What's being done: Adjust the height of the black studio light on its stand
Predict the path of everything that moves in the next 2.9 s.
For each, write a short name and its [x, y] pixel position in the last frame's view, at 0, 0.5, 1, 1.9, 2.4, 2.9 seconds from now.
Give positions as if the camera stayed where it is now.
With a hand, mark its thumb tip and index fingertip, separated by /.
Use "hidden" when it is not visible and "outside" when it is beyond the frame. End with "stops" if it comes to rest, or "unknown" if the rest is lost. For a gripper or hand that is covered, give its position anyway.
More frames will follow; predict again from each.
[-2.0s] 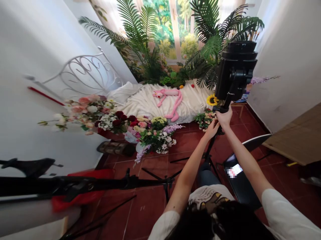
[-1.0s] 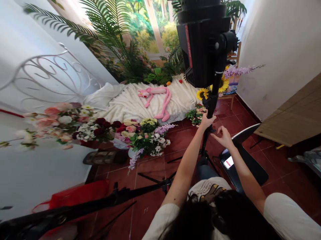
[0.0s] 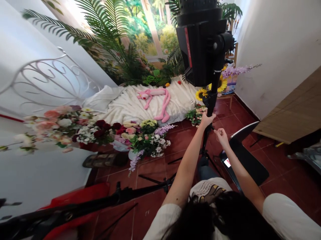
black studio light with red stripe on stand: [214, 90] [213, 91] [213, 92] [213, 92] [216, 99] [216, 99]
black studio light with round reflector on stand: [58, 217] [58, 217] [58, 217] [58, 217] [58, 217] [48, 215]
left hand: [218, 115]/[212, 117] [218, 115]/[211, 117] [218, 115]/[212, 117] [209, 126]/[207, 124] [142, 191]/[143, 196] [90, 206]/[100, 191]
right hand: [213, 129]/[218, 132] [208, 125]/[216, 130] [209, 126]/[213, 132] [211, 124]/[214, 132] [192, 147]/[199, 151] [135, 168]/[148, 171]

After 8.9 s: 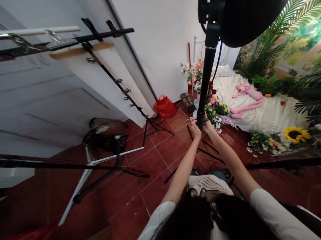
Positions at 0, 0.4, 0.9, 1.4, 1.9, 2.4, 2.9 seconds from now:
black studio light with red stripe on stand: [301, 163] [301, 163] [301, 163] outside outside outside outside
black studio light with round reflector on stand: [203, 103] [202, 104] [198, 114] stops
left hand: [191, 120]/[200, 122] [192, 124]/[197, 123] [228, 145]/[228, 146] [317, 157]/[312, 162] [319, 160]/[306, 165] stops
right hand: [198, 111]/[197, 114] [202, 113]/[202, 117] [238, 154]/[235, 151] [281, 177]/[281, 172] [296, 170]/[293, 177] [297, 169]/[293, 179] [296, 167]/[296, 178]

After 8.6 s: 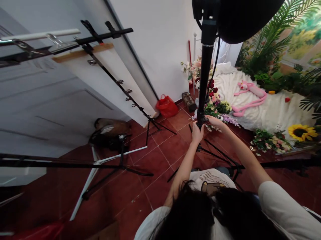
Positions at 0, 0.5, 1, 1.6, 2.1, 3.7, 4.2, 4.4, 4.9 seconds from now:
black studio light with round reflector on stand: [202, 103] [201, 104] [202, 105] [202, 105] [202, 94] [203, 98] stops
left hand: [203, 124]/[199, 122] [203, 124]/[199, 122] [203, 125]/[199, 123] [203, 126]/[199, 122] [201, 114]/[203, 118] [200, 114]/[202, 121] [200, 114]/[202, 121] [201, 113]/[202, 121] [203, 115]/[203, 118]
right hand: [200, 118]/[202, 120] [203, 121]/[203, 118] [204, 126]/[205, 118] [189, 109]/[195, 112] [187, 101]/[194, 106] [201, 116]/[204, 116] [204, 114]/[202, 120] [202, 113]/[201, 117] [202, 117]/[206, 123]

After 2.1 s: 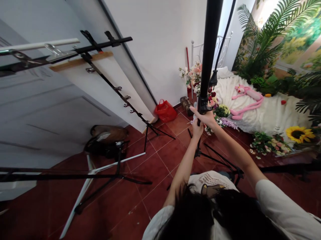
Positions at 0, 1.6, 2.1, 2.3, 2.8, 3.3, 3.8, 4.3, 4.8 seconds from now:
black studio light with red stripe on stand: [301, 167] [301, 167] [301, 167] [301, 167] [301, 167] [301, 167] [301, 167] outside outside
black studio light with round reflector on stand: [203, 101] [203, 104] [203, 104] [203, 105] [202, 105] [196, 107] stops
left hand: [202, 121]/[203, 123] [201, 120]/[203, 127] [201, 120]/[203, 126] [202, 119]/[202, 126] [203, 121]/[203, 123] [213, 157]/[213, 160] [282, 152]/[279, 155] outside/[308, 171] outside/[309, 170]
right hand: [188, 108]/[194, 112] [201, 122]/[204, 121] [204, 120]/[202, 125] [202, 118]/[201, 122] [203, 123]/[206, 128] [223, 142]/[223, 143] [271, 171]/[271, 170] [301, 176]/[292, 178] [304, 173]/[300, 184]

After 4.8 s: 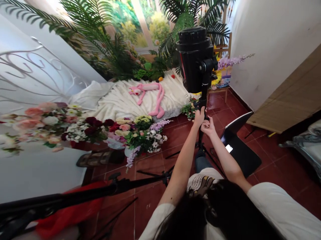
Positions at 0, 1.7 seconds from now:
black studio light with red stripe on stand: [204, 99] [203, 74]
left hand: [204, 104]/[205, 112] [212, 104]/[205, 108]
right hand: [206, 115]/[210, 123] [193, 88]/[198, 82]

